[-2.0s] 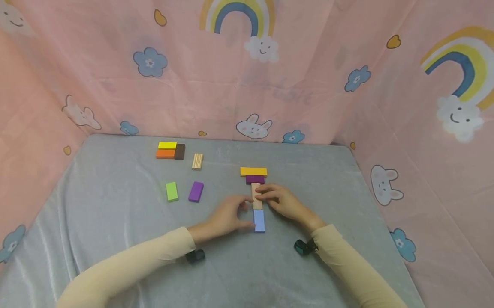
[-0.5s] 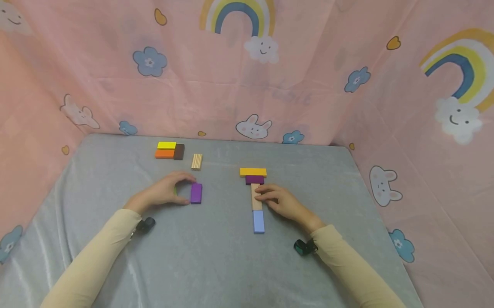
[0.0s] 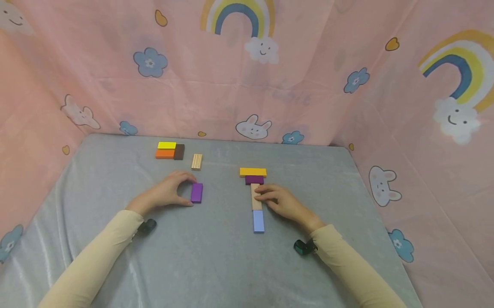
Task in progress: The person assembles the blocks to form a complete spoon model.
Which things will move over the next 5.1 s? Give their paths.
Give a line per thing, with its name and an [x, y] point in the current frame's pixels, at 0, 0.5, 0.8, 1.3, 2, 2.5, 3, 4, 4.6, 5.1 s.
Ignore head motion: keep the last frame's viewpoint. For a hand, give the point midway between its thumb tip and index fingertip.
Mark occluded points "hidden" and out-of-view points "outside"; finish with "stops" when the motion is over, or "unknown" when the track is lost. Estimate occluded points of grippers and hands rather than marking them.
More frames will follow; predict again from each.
bright purple block: [197, 192] [197, 192] [206, 192] [239, 217] [260, 248] [260, 246] stops
left hand: [203, 193] [203, 192] [211, 193] [242, 216] [264, 247] [264, 246] [264, 246] [271, 244] stops

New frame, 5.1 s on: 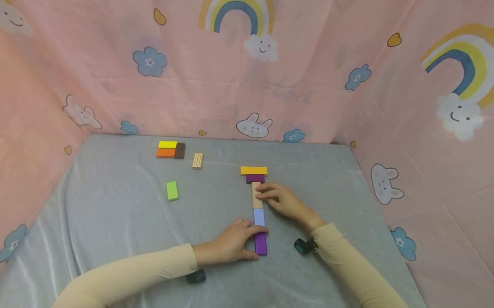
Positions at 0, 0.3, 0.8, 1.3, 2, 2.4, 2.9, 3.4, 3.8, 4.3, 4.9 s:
lime green block: [172, 191] [172, 191] [172, 191] [172, 191] [172, 191] [172, 191] [172, 190] [173, 190] [181, 185] [205, 176] [229, 160]
left hand: [271, 244] [271, 242] [266, 230] [224, 190] [179, 180] [180, 184] [182, 189] [182, 190] [190, 186] [213, 177] [237, 161]

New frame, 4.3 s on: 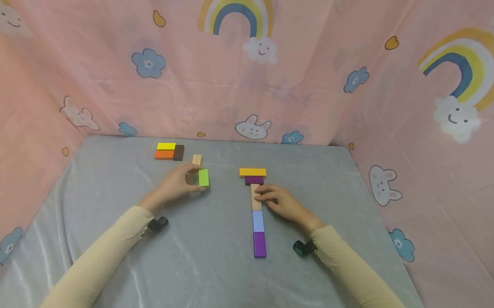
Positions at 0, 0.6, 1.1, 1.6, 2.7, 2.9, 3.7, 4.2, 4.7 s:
lime green block: [204, 178] [228, 161] [236, 158] stops
left hand: [211, 179] [236, 163] [244, 159] [246, 160] [245, 162] [245, 162] [245, 162] [236, 158] [201, 150]

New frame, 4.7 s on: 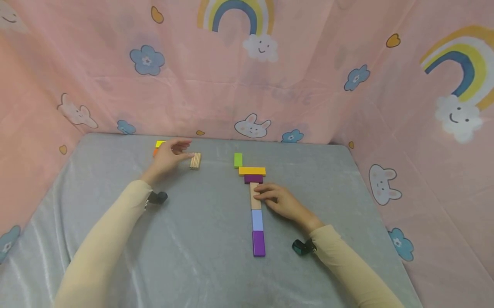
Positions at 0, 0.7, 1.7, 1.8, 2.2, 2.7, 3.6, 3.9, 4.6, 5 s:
orange block: [156, 152] [156, 152] [163, 153] [163, 153] [163, 153] [161, 150] [197, 143] [216, 147] [245, 158] [250, 161]
left hand: [201, 148] [167, 150] [166, 153] [166, 153] [165, 154] [165, 150] [200, 144] [218, 147] [247, 157] [253, 160]

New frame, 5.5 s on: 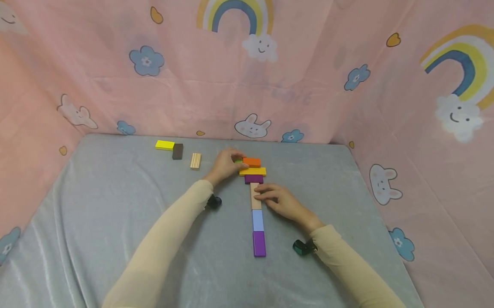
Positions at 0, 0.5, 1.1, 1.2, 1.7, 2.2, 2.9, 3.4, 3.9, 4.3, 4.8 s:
left hand: [254, 162] [255, 162] [255, 162] [255, 162] [255, 162] [254, 162] [252, 160] [240, 150] [191, 138] [171, 139] [168, 144]

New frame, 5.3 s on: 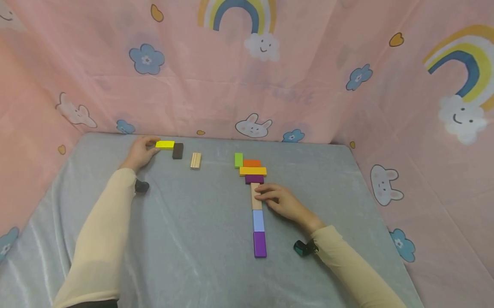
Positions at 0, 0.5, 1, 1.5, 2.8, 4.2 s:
bright yellow block: [165, 145] [164, 143] [164, 144] [172, 139] [246, 150] [252, 155]
left hand: [167, 144] [166, 144] [166, 144] [174, 140] [247, 151] [254, 155]

